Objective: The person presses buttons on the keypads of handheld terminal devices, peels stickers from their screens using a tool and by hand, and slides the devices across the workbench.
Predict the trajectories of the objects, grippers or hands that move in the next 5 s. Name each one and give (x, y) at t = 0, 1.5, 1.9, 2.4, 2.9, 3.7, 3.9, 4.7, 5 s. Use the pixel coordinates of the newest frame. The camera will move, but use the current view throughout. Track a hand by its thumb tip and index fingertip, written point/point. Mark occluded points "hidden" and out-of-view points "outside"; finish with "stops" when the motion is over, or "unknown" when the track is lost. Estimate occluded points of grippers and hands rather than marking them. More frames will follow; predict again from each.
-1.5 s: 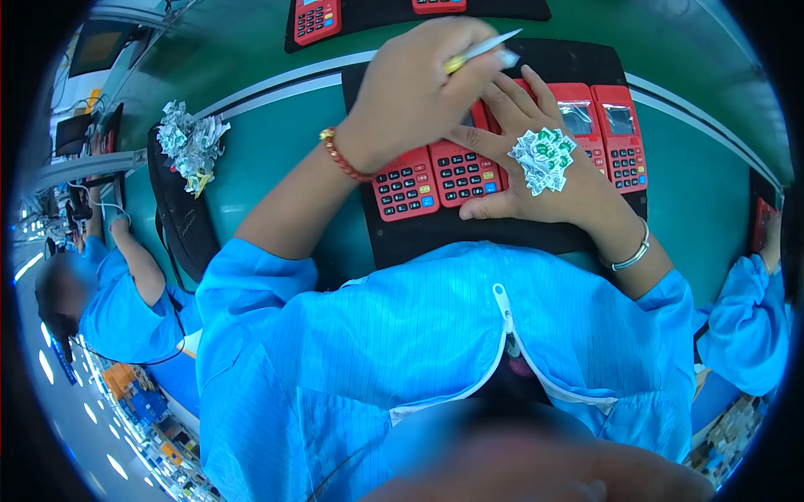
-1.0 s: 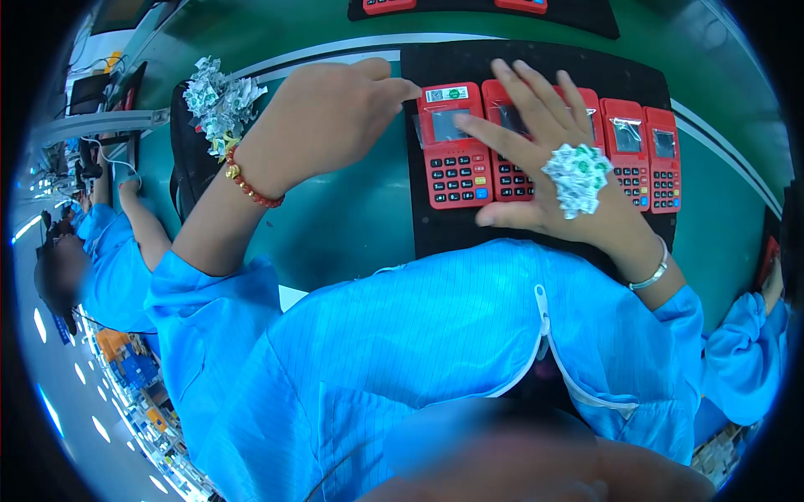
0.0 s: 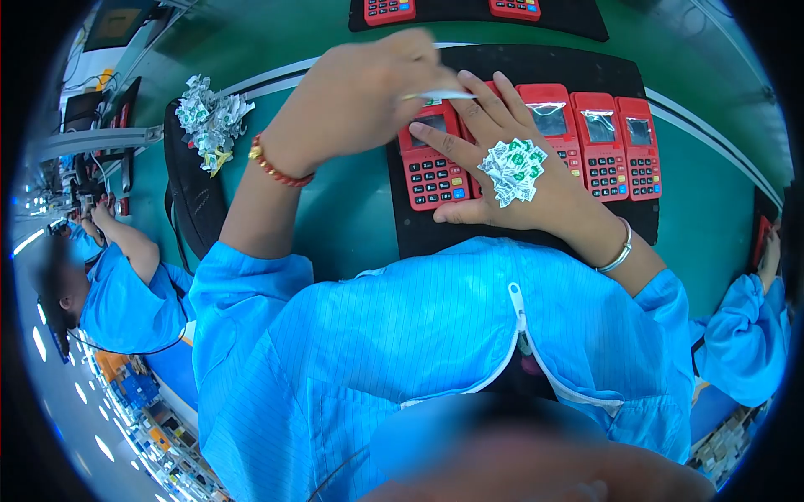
yellow-handled knife: (435, 95) (386, 6) (357, 136) (396, 219) (426, 176) (429, 162) (428, 130) (448, 110) (455, 103)
black mat: (471, 13) outside (487, 66) (487, 148) stops
red payment terminal: (389, 10) outside (403, 39) (431, 180) (473, 160) stops
red payment terminal: (515, 9) outside (527, 65) (540, 159) (526, 151) stops
left hand: (428, 96)/(448, 84) (391, 12)/outside (382, 169)/(379, 147) (399, 248)/(396, 212) (439, 218)/(437, 186) (441, 180)/(444, 153) (415, 138)/(433, 118) (414, 128)/(431, 111) (451, 110)/(472, 89)
right hand: (437, 218)/(420, 129) (582, 9)/(608, 12) (627, 119)/(639, 123) (562, 211)/(597, 125) (519, 231)/(570, 128) (491, 221)/(509, 171) (489, 209)/(508, 167) (478, 222)/(505, 169) (483, 221)/(505, 170)

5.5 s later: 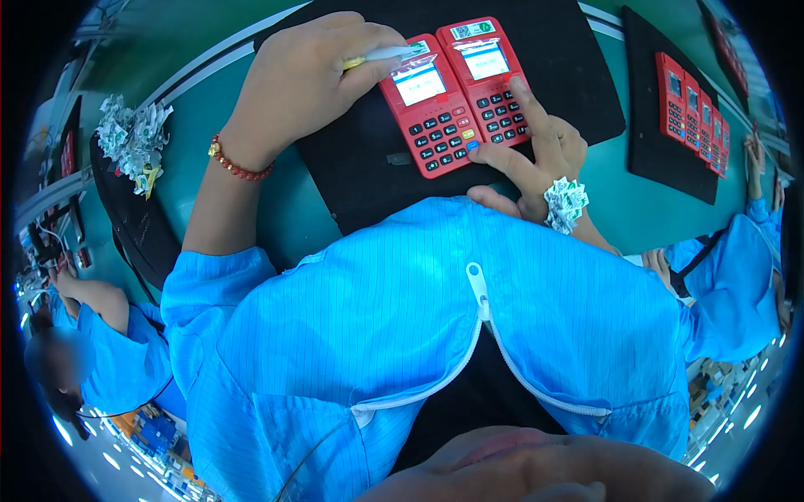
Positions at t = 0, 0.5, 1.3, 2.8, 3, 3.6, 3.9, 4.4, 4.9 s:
yellow-handled knife: (374, 56) (369, 56) hidden (493, 79) (481, 76) (347, 2) (348, 1) (356, 3) (359, 6)
red payment terminal: (430, 105) (430, 105) (430, 105) (514, 63) stops
red payment terminal: (487, 83) (487, 83) (487, 83) (579, 77) stops
left hand: (393, 68)/(398, 44) (389, 68)/(392, 45) (417, 32)/(421, 21) (494, 115)/(469, 82) (490, 104)/(466, 81) outside outside outside outside
right hand: (465, 188)/(472, 154) (460, 168)/(470, 83) (464, 136)/(451, 48) (605, 25)/(579, 0) (579, 24)/outside stops

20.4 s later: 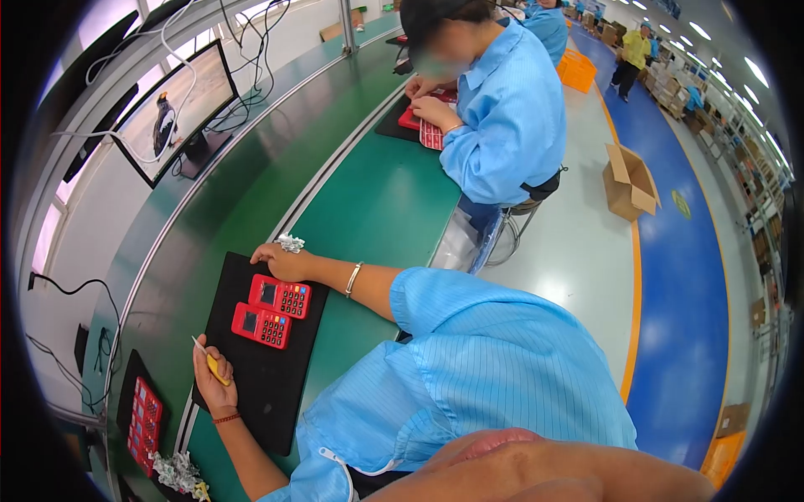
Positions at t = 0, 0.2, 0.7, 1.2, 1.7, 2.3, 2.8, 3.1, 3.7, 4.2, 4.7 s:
yellow-handled knife: (211, 361) (211, 361) (212, 361) (212, 362) (211, 362) (211, 361) (210, 340) (233, 345) (142, 411) (139, 396) (180, 335)
black mat: (259, 345) (259, 345) (259, 345) (259, 345) (259, 345) (259, 345) (259, 345) (260, 354) (220, 296) (202, 301) (236, 292)
red payment terminal: (261, 325) (261, 325) (261, 325) (261, 325) (261, 325) (261, 325) (261, 325) (260, 328) (243, 262) (205, 288) (235, 270)
red payment terminal: (279, 296) (279, 296) (279, 296) (279, 296) (279, 296) (279, 296) (279, 296) (281, 300) (252, 245) (218, 266) (252, 251)
row of three red payment terminals: (146, 413) (146, 413) (146, 413) (146, 413) (146, 413) (146, 413) (146, 413) (146, 413) (154, 390) (158, 383) (201, 308)
right hand: (272, 261)/(255, 263) (272, 261)/(255, 263) (272, 262)/(255, 264) (269, 259)/(252, 262) (271, 260)/(255, 263) (272, 261)/(255, 264) (257, 280)/(250, 260) (262, 295)/(249, 267) (235, 236)/(236, 210) (205, 258)/(206, 228) (233, 242)/(240, 206)

